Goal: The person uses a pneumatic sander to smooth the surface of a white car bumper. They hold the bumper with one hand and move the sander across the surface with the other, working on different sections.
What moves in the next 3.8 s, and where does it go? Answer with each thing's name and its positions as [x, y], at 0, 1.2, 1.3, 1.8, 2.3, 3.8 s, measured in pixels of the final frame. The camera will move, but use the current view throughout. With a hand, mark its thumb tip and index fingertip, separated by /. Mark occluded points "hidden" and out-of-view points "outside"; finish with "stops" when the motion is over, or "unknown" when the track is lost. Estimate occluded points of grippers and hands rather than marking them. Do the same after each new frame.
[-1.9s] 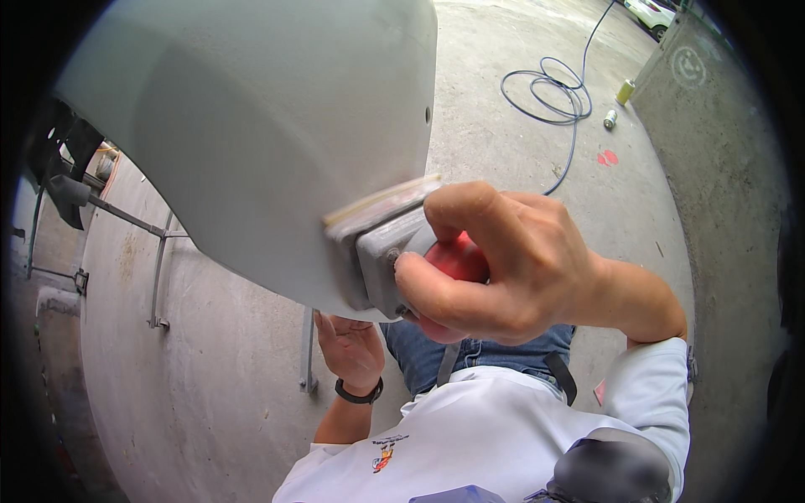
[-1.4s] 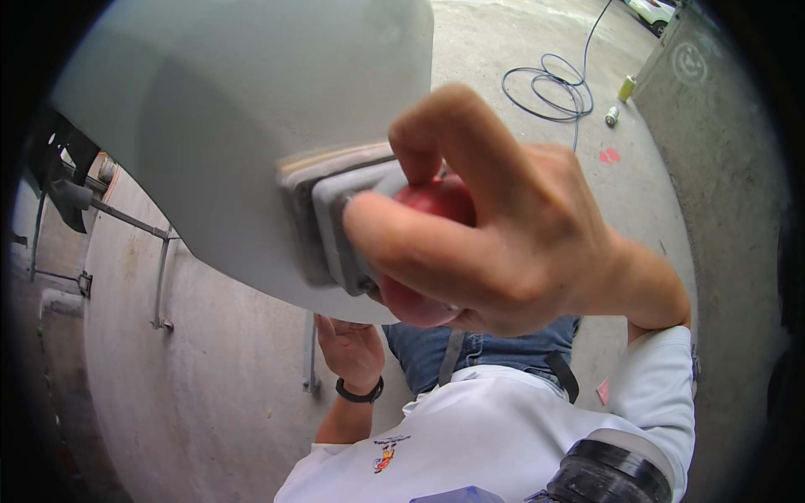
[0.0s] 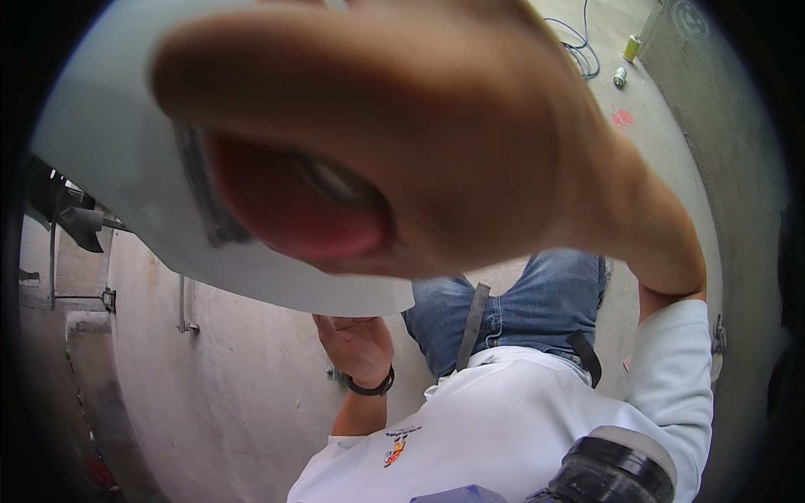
red and grey pneumatic sander: [270, 189] [424, 256] [419, 214] [416, 119] [405, 223] [286, 144]
left hand: [305, 322]/[319, 284] [310, 316]/[300, 267] [297, 317]/[304, 265] [297, 312]/[312, 278] unknown
right hand: [353, 204]/[349, 191] [432, 285]/[429, 252] [430, 265]/[433, 213] [414, 165]/[436, 90] [394, 268]/[414, 201] [339, 166]/[307, 89]

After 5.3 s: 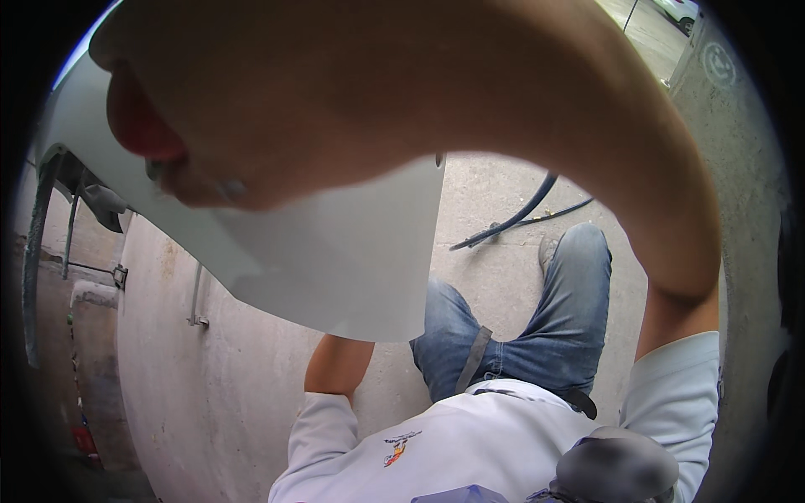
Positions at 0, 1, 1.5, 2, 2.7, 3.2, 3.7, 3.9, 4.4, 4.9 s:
red and grey pneumatic sander: [141, 123] [96, 157] [425, 298] [421, 66] [233, 284] [405, 159] [459, 11] [448, 55] [452, 73] [442, 81]
right hand: [300, 170]/[253, 114] [338, 186]/[295, 155] [439, 311]/[424, 311] [400, 65]/[437, 24] [278, 246]/[305, 225] [407, 192]/[417, 119] [452, 21]/[461, 0] [449, 83]/[465, 41] [444, 85]/[474, 72] [431, 79]/[462, 85]

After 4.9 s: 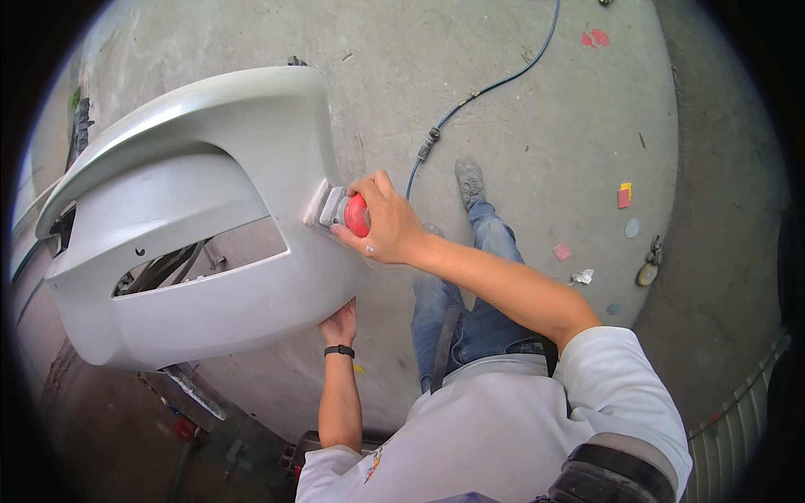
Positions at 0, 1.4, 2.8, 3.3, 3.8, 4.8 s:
red and grey pneumatic sander: [340, 210] [336, 172] [333, 132] [327, 126] [334, 239] [333, 311]
right hand: [335, 228]/[352, 191] [325, 180]/[358, 154] [322, 142]/[356, 115] [317, 137]/[352, 108] [334, 263]/[348, 223] [337, 328]/[336, 310]

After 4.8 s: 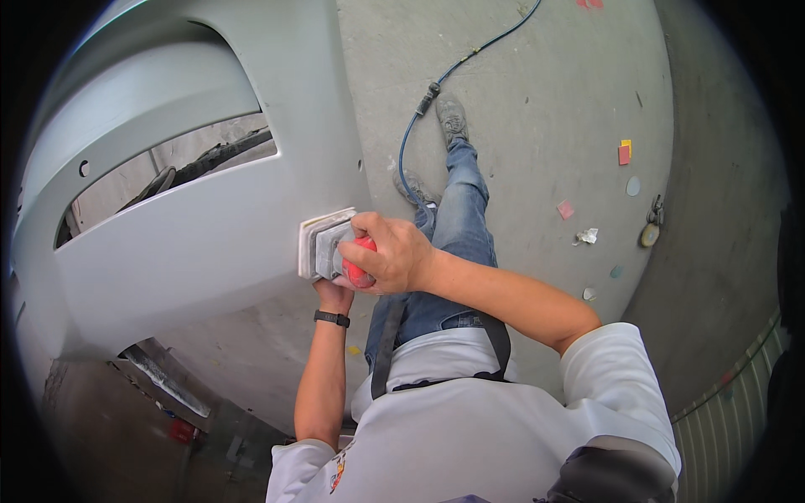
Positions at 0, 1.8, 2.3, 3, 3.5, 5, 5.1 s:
red and grey pneumatic sander: [336, 251] [263, 53] [296, 104] [251, 63] [307, 84] [332, 219] [304, 173]
right hand: [340, 277]/[341, 246] [278, 97]/[291, 35] [303, 133]/[298, 71] [274, 85]/[255, 35] [310, 115]/[315, 57] [336, 249]/[335, 205] [316, 207]/[313, 156]

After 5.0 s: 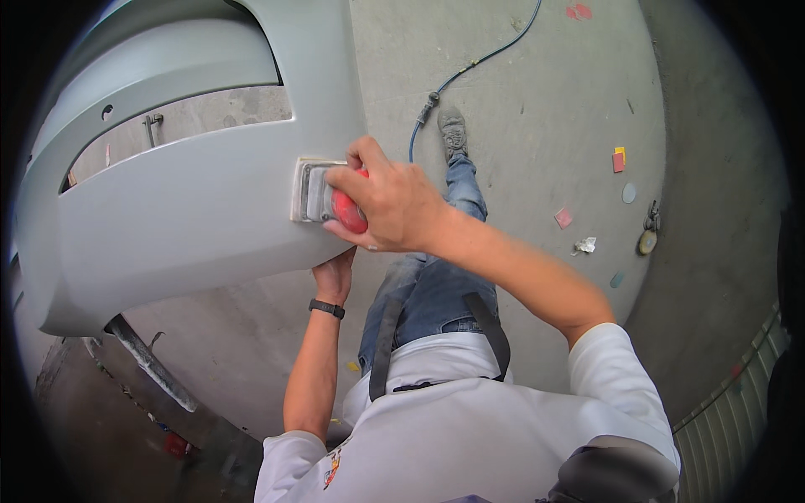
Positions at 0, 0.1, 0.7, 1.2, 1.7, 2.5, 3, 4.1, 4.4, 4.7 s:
red and grey pneumatic sander: [330, 194] [306, 146] [180, 242] [149, 253] [96, 213] [302, 108] [289, 85] [264, 33] [241, 18] [217, 12]
left hand: [311, 237]/[330, 218] [313, 237]/[332, 219] [340, 231]/[352, 219] [349, 217]/[366, 205] [351, 220]/[363, 208] [322, 249]/[331, 234] [340, 249]/[349, 237] [385, 234]/[384, 225] [379, 235]/[382, 224] [381, 240]/[382, 233]
right hand: [333, 224]/[333, 179] [315, 180]/[316, 129] [218, 265]/[178, 240] [177, 262]/[141, 241] [110, 222]/[91, 182] [319, 135]/[302, 88] [308, 87]/[294, 72] [286, 24]/[258, 18] [247, 6]/[241, 9] [226, 2]/[220, 3]

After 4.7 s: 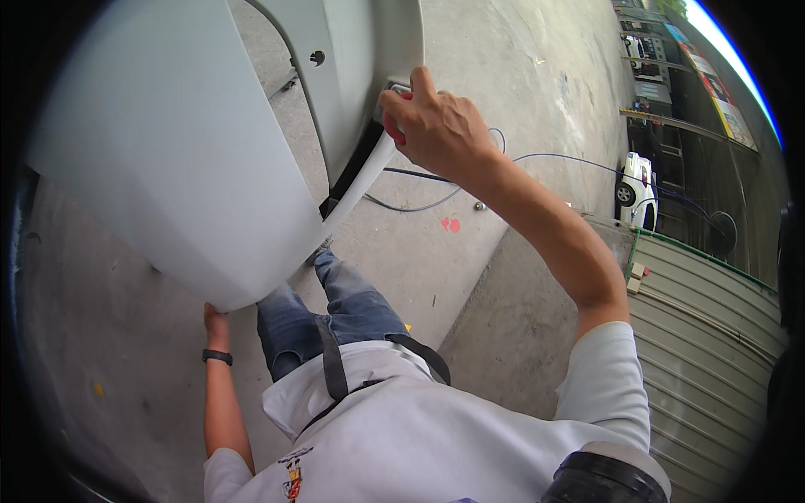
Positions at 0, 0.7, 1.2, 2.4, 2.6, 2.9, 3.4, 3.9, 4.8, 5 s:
red and grey pneumatic sander: [392, 113] [368, 178] [382, 151] [419, 118] [425, 117] [429, 131] [425, 125] [413, 137] [406, 139] [392, 163]
left hand: [219, 297]/[220, 291] [267, 337]/[260, 328] [341, 172]/[297, 135] [339, 170]/[302, 137] [341, 170]/[303, 138] [343, 173]/[305, 136] [343, 174]/[307, 136] [333, 176]/[301, 137] [325, 168]/[294, 130] [324, 167]/[293, 129]
right hand: [402, 119]/[402, 115] [368, 198]/[376, 174] [381, 162]/[391, 149] [414, 134]/[418, 117] [414, 132]/[421, 120] [414, 140]/[425, 124] [411, 140]/[423, 119] [400, 152]/[425, 134] [391, 152]/[416, 134] [380, 174]/[401, 156]

